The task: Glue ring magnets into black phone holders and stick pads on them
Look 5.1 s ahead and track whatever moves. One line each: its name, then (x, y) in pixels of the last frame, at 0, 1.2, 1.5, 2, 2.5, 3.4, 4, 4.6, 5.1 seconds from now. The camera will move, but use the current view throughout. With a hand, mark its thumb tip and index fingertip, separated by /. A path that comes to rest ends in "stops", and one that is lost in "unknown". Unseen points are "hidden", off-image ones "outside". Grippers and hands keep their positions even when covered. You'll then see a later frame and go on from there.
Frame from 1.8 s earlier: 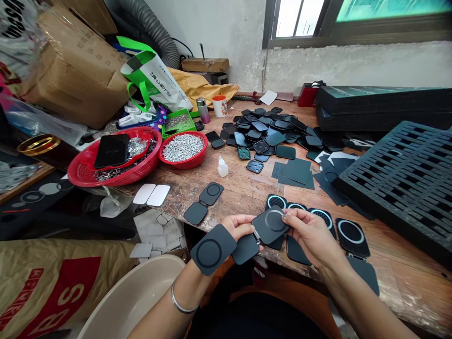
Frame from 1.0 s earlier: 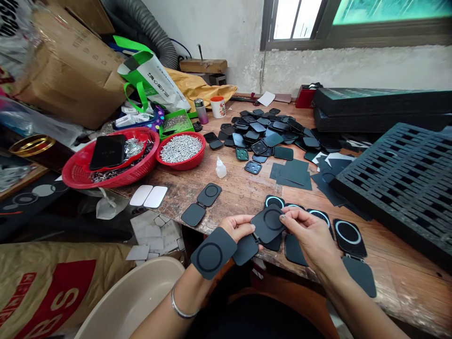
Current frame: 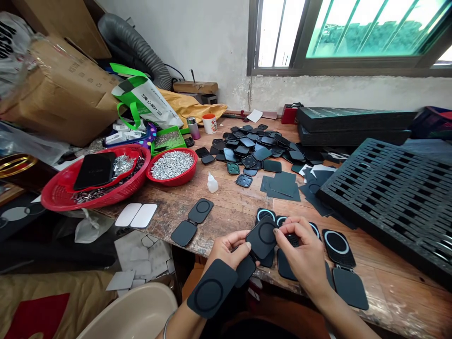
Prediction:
black hinged phone holder: (253, 255) (178, 219) stops
black adhesive pad with ring: (262, 237) (183, 206) stops
black adhesive pad with ring: (211, 289) (153, 244) (176, 256) (230, 259) (274, 248) (273, 227) (263, 240) (262, 248) (262, 248)
black hinged phone holder: (266, 235) (266, 235) (266, 235) (266, 235) (266, 235) (242, 245) (242, 258) (247, 263) (248, 264)
left hand: (255, 244)/(258, 234) (177, 212)/(176, 204) (191, 211)/(186, 197) (251, 228)/(249, 211) (252, 223)/(249, 222) (246, 240)/(243, 222) (247, 259)/(254, 231) (251, 263)/(260, 238) (251, 258)/(260, 238)
right hand: (280, 229)/(281, 238) (265, 225)/(266, 236) (245, 248)/(242, 247) (228, 305)/(217, 298) (299, 254)/(300, 250) (285, 225)/(286, 231) (274, 233)/(276, 236) (273, 239)/(273, 240) (273, 240)/(274, 241)

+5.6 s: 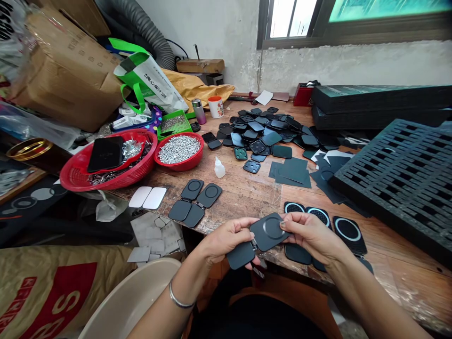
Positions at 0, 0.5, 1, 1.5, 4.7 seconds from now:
black adhesive pad with ring: (269, 232) (269, 232) (268, 229) (266, 229) (182, 185)
black hinged phone holder: (254, 245) (254, 245) (254, 244) (254, 243) (176, 196)
right hand: (280, 223)/(280, 225) (279, 227)/(287, 231) (279, 222)/(286, 230) (278, 220)/(284, 227) (350, 250)/(350, 261)

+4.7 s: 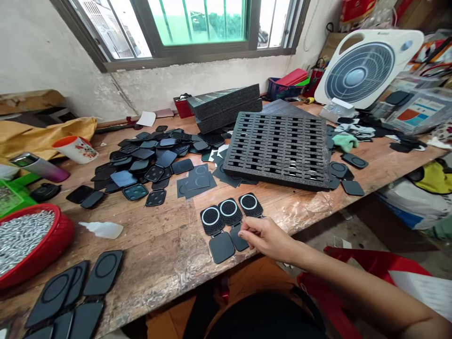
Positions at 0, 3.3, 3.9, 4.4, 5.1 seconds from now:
pad backing sheet: (200, 179) (197, 182) (197, 184) (183, 195) (175, 254)
right hand: (243, 233)/(247, 241) (196, 197)/(196, 189) (198, 199)/(199, 193) (183, 199)/(184, 200) (159, 250)/(152, 250)

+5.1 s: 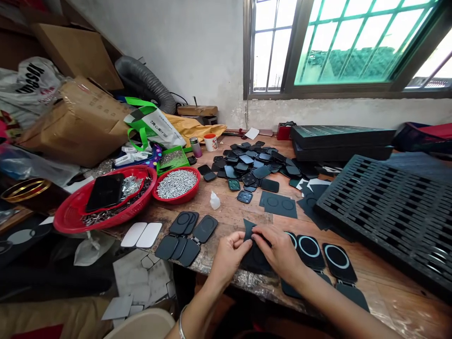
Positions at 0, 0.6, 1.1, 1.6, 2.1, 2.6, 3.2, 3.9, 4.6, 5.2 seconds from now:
black hinged phone holder: (289, 264) (289, 264) (289, 264) (289, 264) (290, 263) (261, 260) (267, 264) stops
pad backing sheet: (256, 247) (251, 242) (235, 224) stops
black adhesive pad with ring: (253, 234) (266, 223) (298, 207) (290, 233) (303, 221) (288, 240) (281, 251) stops
black adhesive pad with ring: (258, 260) (250, 253) (235, 231) stops
left hand: (256, 241)/(256, 238) (249, 238)/(247, 239) (246, 224)/(240, 213) (282, 231)/(288, 232) (300, 288)/(300, 266) (268, 261)/(261, 237) (270, 258)/(272, 246) (270, 258)/(273, 246) (271, 251)/(272, 245) (271, 251)/(273, 245)
right hand: (257, 236)/(252, 233) (279, 217)/(277, 224) (311, 215)/(305, 214) (305, 235)/(301, 228) (317, 223)/(318, 229) (299, 236)/(307, 248) (290, 245)/(300, 254) (289, 246)/(300, 256) (290, 245)/(297, 256) (291, 247)/(293, 257)

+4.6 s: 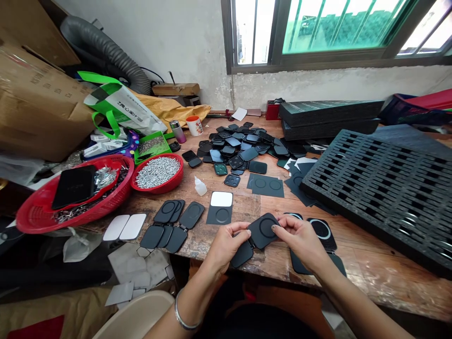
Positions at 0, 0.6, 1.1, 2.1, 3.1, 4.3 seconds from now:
black hinged phone holder: (252, 243) (252, 244) (252, 245) (255, 265) (184, 228) (184, 228)
pad backing sheet: (220, 208) (220, 208) (220, 208) (220, 208) (219, 211) (245, 246)
black adhesive pad with ring: (263, 231) (262, 230) (263, 232) (263, 245) (192, 215) (192, 215)
black adhesive pad with ring: (220, 216) (220, 216) (220, 216) (220, 216) (222, 219) (246, 240)
left hand: (255, 232)/(256, 226) (254, 232)/(257, 226) (256, 235)/(258, 228) (252, 244)/(249, 256) (216, 222)/(215, 206) (243, 224)/(240, 241)
right hand: (272, 225)/(279, 235) (273, 226)/(275, 235) (274, 227)/(277, 236) (280, 216)/(278, 231) (222, 228)/(224, 204) (257, 228)/(248, 222)

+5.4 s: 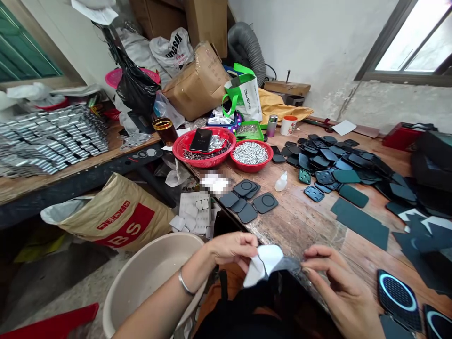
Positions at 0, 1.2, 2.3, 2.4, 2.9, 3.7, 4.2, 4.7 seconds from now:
black hinged phone holder: (399, 315) (399, 306) (347, 281) (347, 281) (348, 283) (350, 278) stops
black adhesive pad with ring: (288, 267) outside (393, 285) (393, 285) (394, 287) (395, 279) stops
left hand: (260, 256)/(252, 253) outside (369, 285)/(369, 281) (369, 285)/(370, 281) (370, 287)/(371, 283) (374, 276)/(369, 278) (376, 277)/(372, 276) (379, 279)/(377, 279)
right hand: (311, 272)/(306, 270) outside (394, 285)/(398, 274) (393, 285)/(398, 275) (396, 289)/(399, 277) (402, 290)/(403, 267) (423, 288)/outside (417, 287)/(443, 279)

